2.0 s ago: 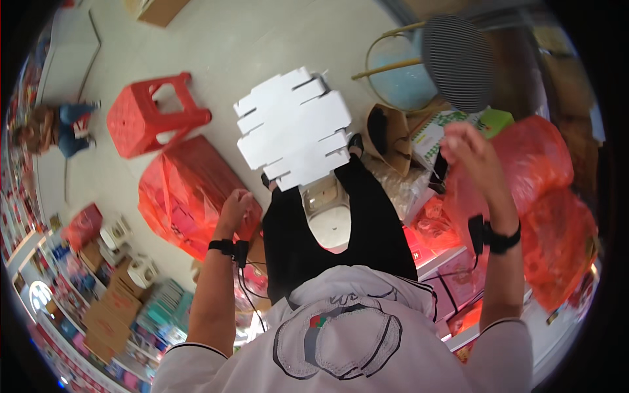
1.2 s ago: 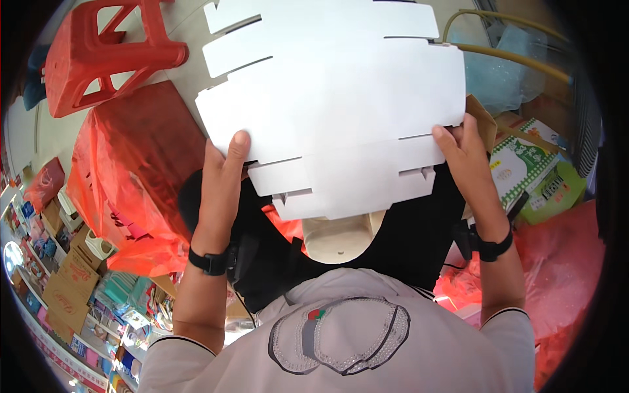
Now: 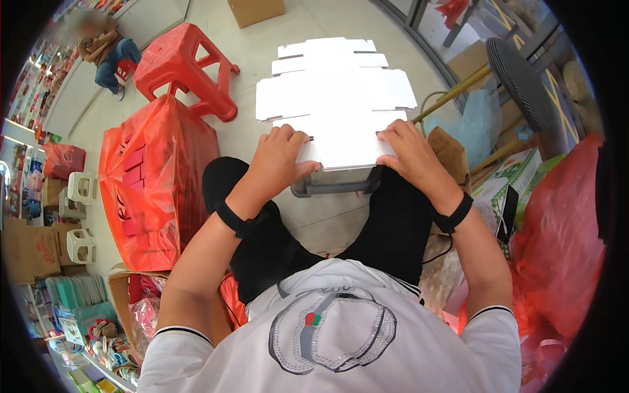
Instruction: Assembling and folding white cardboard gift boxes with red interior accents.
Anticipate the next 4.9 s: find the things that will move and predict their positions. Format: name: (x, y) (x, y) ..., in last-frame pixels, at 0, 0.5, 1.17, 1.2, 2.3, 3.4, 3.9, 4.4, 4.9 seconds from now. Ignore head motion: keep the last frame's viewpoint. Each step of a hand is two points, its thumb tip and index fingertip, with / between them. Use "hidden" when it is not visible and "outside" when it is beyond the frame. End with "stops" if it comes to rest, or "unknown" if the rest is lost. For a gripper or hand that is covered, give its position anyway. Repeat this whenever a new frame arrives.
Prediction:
white and red cardboard box blank: (334, 98) (336, 91) (334, 90) (335, 91) (336, 85) (333, 79) (327, 84) (296, 89) (270, 118)
stack of flat white box blanks: hidden (339, 139) (339, 139) (339, 139) (339, 139) (339, 139) (339, 139) (296, 134) (271, 168)
left hand: (313, 168)/(305, 140) (318, 140)/(309, 137) (317, 123)/(302, 126) (317, 122)/(303, 125) (325, 139)/(330, 122) (311, 126)/(327, 108) (250, 103)/(255, 106) (225, 120)/(249, 120) (196, 166)/(223, 159)
right hand: (381, 162)/(382, 138) (374, 137)/(377, 135) (369, 123)/(373, 123) (369, 123)/(373, 123) (363, 136)/(364, 118) (368, 133)/(367, 112) (391, 116)/(398, 96) (360, 115)/(367, 94) (341, 140)/(348, 108)

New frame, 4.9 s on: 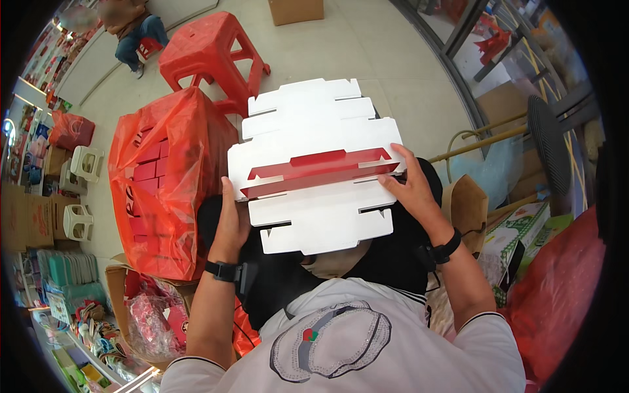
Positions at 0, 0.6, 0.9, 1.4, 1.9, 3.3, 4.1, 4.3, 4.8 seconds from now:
white and red cardboard box blank: (313, 140) (314, 136) (321, 119) (359, 163) (329, 152) (315, 141) (314, 141) (313, 140) (314, 134)
stack of flat white box blanks: (319, 206) (331, 219) stops
left hand: (226, 178)/(253, 172) (304, 187)/(305, 166) (281, 164)/(282, 151) (279, 158)/(291, 157) (307, 178)/(308, 170) (303, 179)/(295, 183) (319, 207)/(318, 186) (318, 207)/(318, 185) (312, 191)/(313, 168)
right hand: (382, 178)/(393, 145) (389, 168)/(398, 139) (390, 168)/(398, 141) (416, 176)/(421, 147) (380, 211)/(375, 192) (343, 168)/(358, 169) (344, 175)/(353, 162) (350, 194)/(349, 166) (343, 179)/(348, 165)

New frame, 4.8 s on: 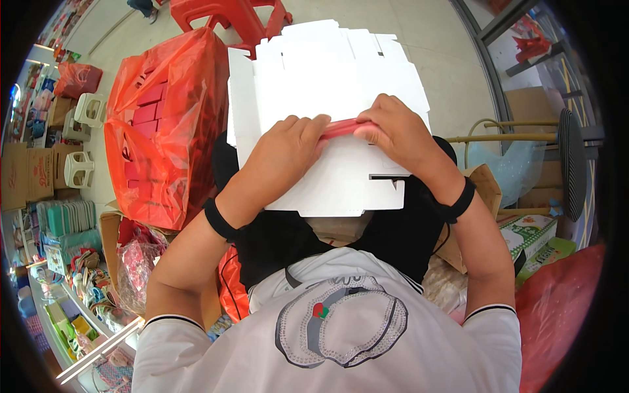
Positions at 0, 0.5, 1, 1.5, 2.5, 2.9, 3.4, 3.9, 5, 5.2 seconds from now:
white and red cardboard box blank: (329, 84) (329, 85) (325, 83) (330, 83) (329, 113) (324, 114) (322, 93) (319, 93) (320, 90) (319, 86)
left hand: (319, 146)/(323, 120) (313, 117)/(311, 94) (317, 129)/(313, 100) (310, 126)/(312, 112) (281, 144)/(280, 133) (293, 201)/(299, 176) (309, 148)/(297, 146) (306, 135)/(294, 134) (309, 162)/(311, 135) (306, 153)/(310, 132)
right hand: (355, 138)/(364, 123) (349, 111)/(362, 88) (371, 112)/(386, 80) (435, 86)/(433, 74) (399, 182)/(393, 162) (395, 182)/(389, 166) (365, 147)/(378, 139) (360, 133)/(370, 129) (355, 154)/(352, 124) (351, 146)/(353, 126)

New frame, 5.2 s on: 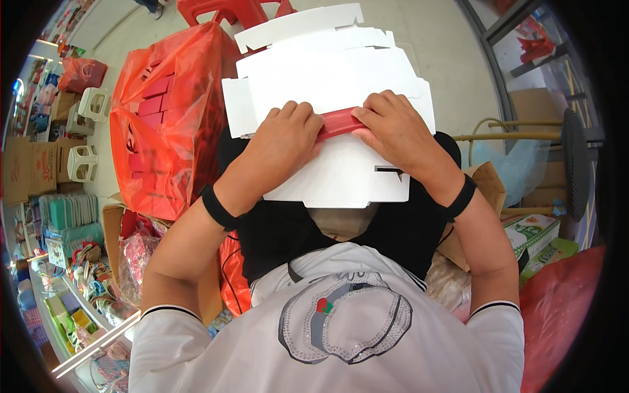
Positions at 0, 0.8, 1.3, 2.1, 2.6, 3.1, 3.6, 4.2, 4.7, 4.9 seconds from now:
white and red cardboard box blank: (326, 79) (331, 79) (333, 81) (352, 92) (359, 108) (341, 95) (346, 80) stops
left hand: (312, 145)/(316, 124) (325, 122)/(321, 98) (319, 124)/(325, 89) (323, 122)/(334, 114) (301, 128)/(322, 124) (312, 174)/(322, 148) (321, 123)/(299, 126) (325, 117)/(300, 119) (322, 127)/(317, 104) (319, 140)/(331, 116)
right hand: (357, 138)/(359, 119) (356, 124)/(358, 97) (380, 125)/(387, 88) (441, 134)/(435, 101) (390, 177)/(383, 167) (371, 166)/(367, 152) (364, 130)/(382, 134) (366, 121)/(380, 125) stops

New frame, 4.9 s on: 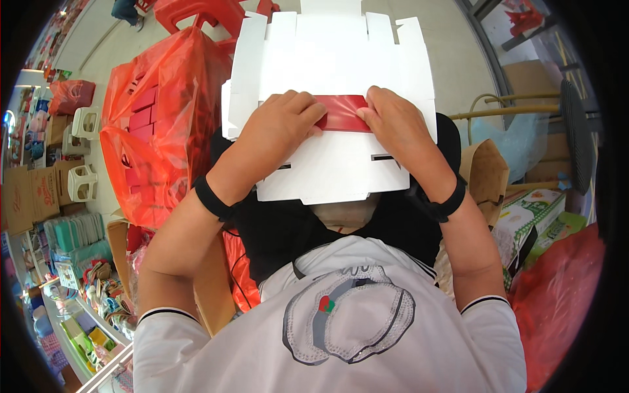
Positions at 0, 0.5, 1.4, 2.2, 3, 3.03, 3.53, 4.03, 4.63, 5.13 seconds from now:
white and red cardboard box blank: (332, 67) (331, 63) (336, 67) (339, 77) (326, 96) (326, 95) (343, 96) (339, 100) (339, 104) (337, 106)
left hand: (313, 134)/(322, 108) (308, 131)/(322, 102) (320, 110)/(318, 77) (326, 128)/(312, 110) (242, 106)/(232, 100) (243, 107)/(236, 106) (316, 116)/(290, 78) (282, 120)/(286, 93) (283, 151)/(297, 98) (286, 159)/(302, 112)
right hand: (362, 112)/(375, 109) (357, 129)/(362, 106) (358, 112)/(374, 85) (448, 95)/(439, 88) (392, 102)/(404, 77) (392, 101)/(403, 74) (391, 98)/(393, 94) (409, 117)/(390, 98) (391, 134)/(384, 116) (380, 122)/(390, 125)

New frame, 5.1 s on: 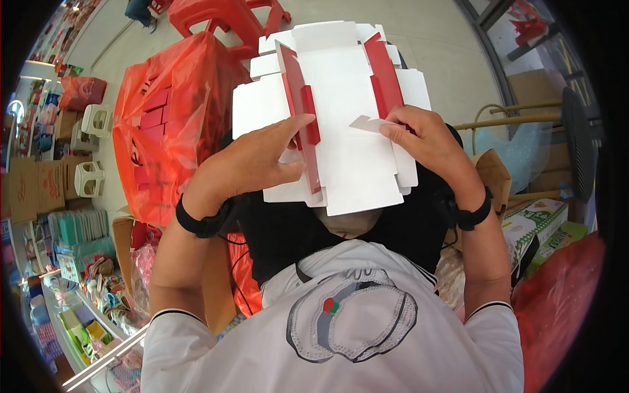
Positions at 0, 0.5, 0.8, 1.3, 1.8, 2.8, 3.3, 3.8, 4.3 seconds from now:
white and red cardboard box blank: (342, 113) (340, 109) (341, 107) (342, 107) (340, 106) (339, 100) (339, 98) (338, 88) (335, 81)
left hand: (292, 163)/(309, 118) (309, 138)/(304, 133) (319, 125)/(313, 126) (320, 137)/(314, 133) (319, 137)/(312, 133) (328, 136)/(331, 125) (328, 132)/(334, 123) (324, 131)/(329, 121) (314, 135)/(307, 128)
right hand: (384, 129)/(393, 132) (376, 131)/(387, 134) (372, 131)/(381, 131) (382, 136)/(376, 125) (379, 142)/(378, 129) (371, 136)/(375, 130) (395, 166)/(374, 116) (376, 140)/(376, 123) (373, 128)/(388, 128)

